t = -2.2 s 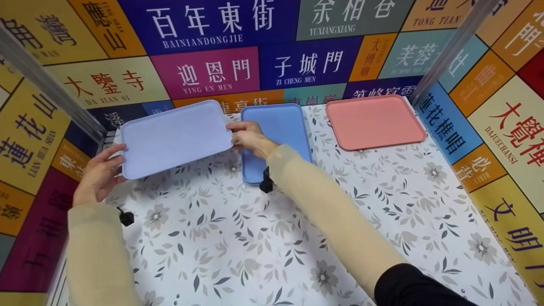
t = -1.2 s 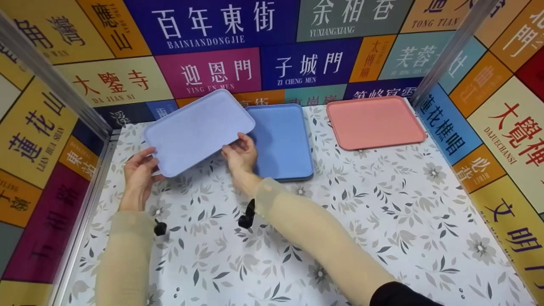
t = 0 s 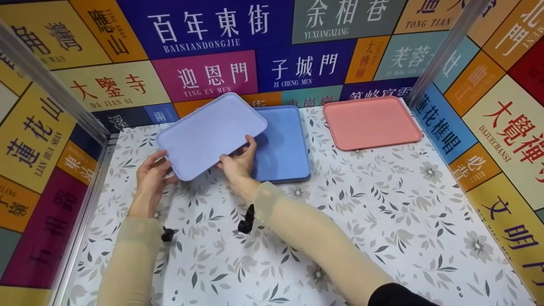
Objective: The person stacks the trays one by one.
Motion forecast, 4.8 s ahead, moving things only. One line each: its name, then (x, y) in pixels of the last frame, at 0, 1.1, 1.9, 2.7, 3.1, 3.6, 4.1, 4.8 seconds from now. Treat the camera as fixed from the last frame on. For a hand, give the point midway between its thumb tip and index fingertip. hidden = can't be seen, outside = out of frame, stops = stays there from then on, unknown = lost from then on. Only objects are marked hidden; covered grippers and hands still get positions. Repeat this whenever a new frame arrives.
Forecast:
lavender tray: (212, 136) (193, 164) (205, 156) (246, 145) (265, 141) (275, 143) stops
left hand: (174, 152) (167, 149) (177, 147) (217, 141) (236, 140) (247, 142) (245, 139) (250, 135)
right hand: (239, 143) (236, 153) (247, 144) (283, 131) (300, 127) (310, 130) stops

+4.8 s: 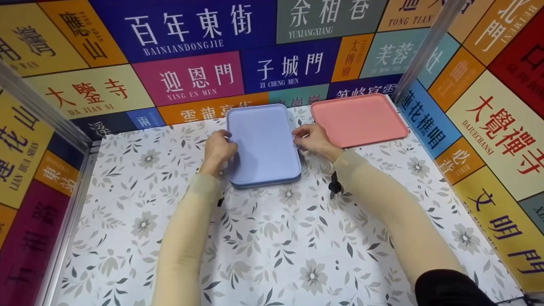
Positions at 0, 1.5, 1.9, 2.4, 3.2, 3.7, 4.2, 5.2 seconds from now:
left hand: (237, 137) (318, 136) (329, 136) (330, 135) (326, 131) stops
right hand: (299, 134) (379, 117) (398, 119) (402, 125) (407, 120) (393, 125) (370, 127) unknown

